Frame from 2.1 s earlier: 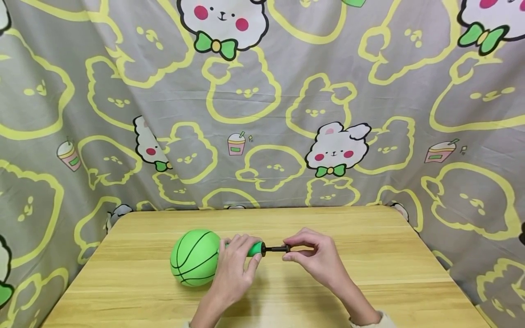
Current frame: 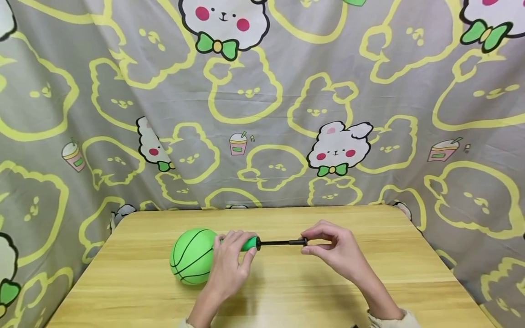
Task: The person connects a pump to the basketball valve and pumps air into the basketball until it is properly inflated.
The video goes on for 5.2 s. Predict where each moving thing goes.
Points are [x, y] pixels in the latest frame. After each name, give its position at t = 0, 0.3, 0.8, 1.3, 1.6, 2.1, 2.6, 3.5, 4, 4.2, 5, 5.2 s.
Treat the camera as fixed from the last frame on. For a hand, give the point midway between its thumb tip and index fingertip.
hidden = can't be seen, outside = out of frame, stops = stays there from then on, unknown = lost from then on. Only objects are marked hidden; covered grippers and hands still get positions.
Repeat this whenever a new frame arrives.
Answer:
green and black hand pump: [255, 243] [257, 244] [262, 248] [265, 250] [266, 251] [262, 247] [255, 242] [256, 243] [261, 248] stops
left hand: [258, 244] [260, 245] [266, 249] [270, 253] [272, 254] [266, 249] [257, 243] [259, 244] [264, 249] [267, 250] [268, 251] [264, 248]
right hand: [304, 246] [299, 247] [292, 250] [284, 253] [279, 255] [289, 251] [305, 245] [300, 246] [290, 252] [286, 253] [286, 255] [292, 252]

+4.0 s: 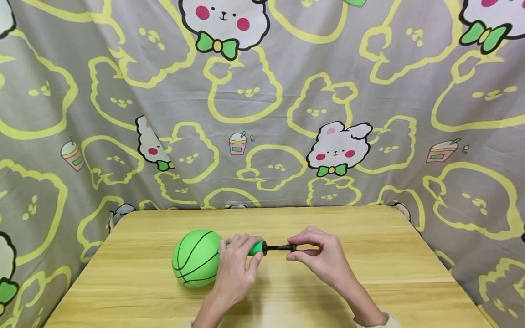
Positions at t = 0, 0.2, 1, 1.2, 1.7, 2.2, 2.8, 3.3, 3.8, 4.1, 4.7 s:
right hand: [289, 252] [285, 253] [285, 255] [291, 252] [307, 246] [305, 247] [292, 251] [281, 255] [281, 256] [290, 252] [309, 243]

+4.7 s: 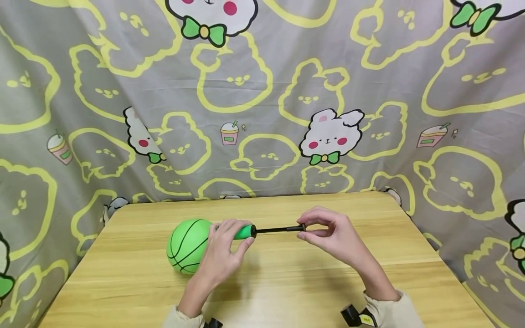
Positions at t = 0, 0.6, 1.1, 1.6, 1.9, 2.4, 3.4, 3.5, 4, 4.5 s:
left hand: [253, 233] [254, 230] [256, 236] [260, 240] [261, 240] [254, 235] [250, 234] [249, 234] [253, 237] [257, 240]
right hand: [300, 231] [298, 228] [284, 234] [271, 239] [269, 242] [283, 238] [295, 232] [292, 233] [282, 238] [273, 241]

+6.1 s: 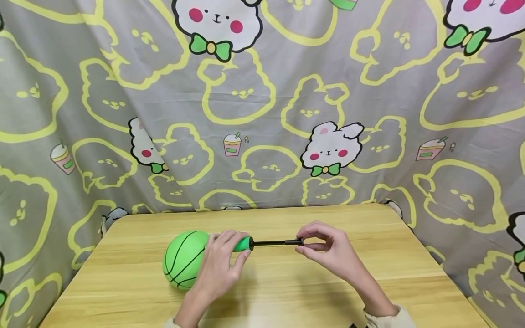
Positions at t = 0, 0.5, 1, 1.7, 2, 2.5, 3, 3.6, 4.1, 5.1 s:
green and black hand pump: [248, 243] [247, 243] [250, 246] [258, 251] [259, 252] [254, 249] [248, 244] [250, 246] [253, 249] [259, 253]
left hand: [251, 246] [251, 245] [254, 247] [263, 255] [264, 256] [259, 252] [250, 246] [253, 248] [258, 251] [266, 256]
right hand: [299, 245] [297, 244] [289, 247] [276, 255] [271, 258] [283, 256] [298, 250] [297, 250] [288, 252] [276, 258]

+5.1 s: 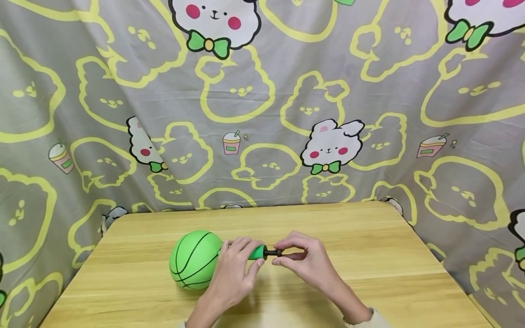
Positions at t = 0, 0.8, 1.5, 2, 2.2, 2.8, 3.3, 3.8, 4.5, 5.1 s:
green and black hand pump: [259, 252] [251, 244] [252, 245] [255, 247] [256, 248] [262, 254] [261, 251] [254, 245] stops
left hand: [266, 255] [254, 246] [256, 246] [259, 249] [261, 251] [268, 257] [267, 254] [257, 248] stops
right hand: [275, 257] [299, 247] [300, 246] [292, 249] [288, 251] [276, 257] [279, 256] [292, 249] [303, 246] [295, 247]

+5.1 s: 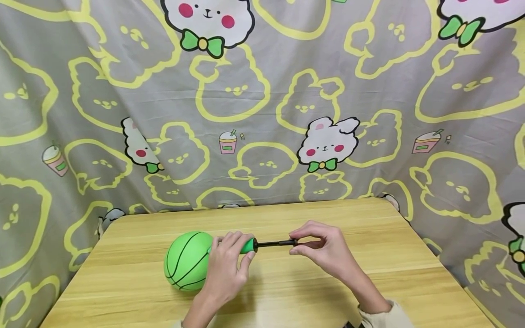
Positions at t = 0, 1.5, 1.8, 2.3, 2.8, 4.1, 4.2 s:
left hand: [255, 246] [260, 250] [254, 247] [250, 244] [250, 245] [262, 254] [262, 255]
right hand: [292, 245] [281, 252] [291, 247] [299, 244] [293, 244] [268, 255] [268, 255]

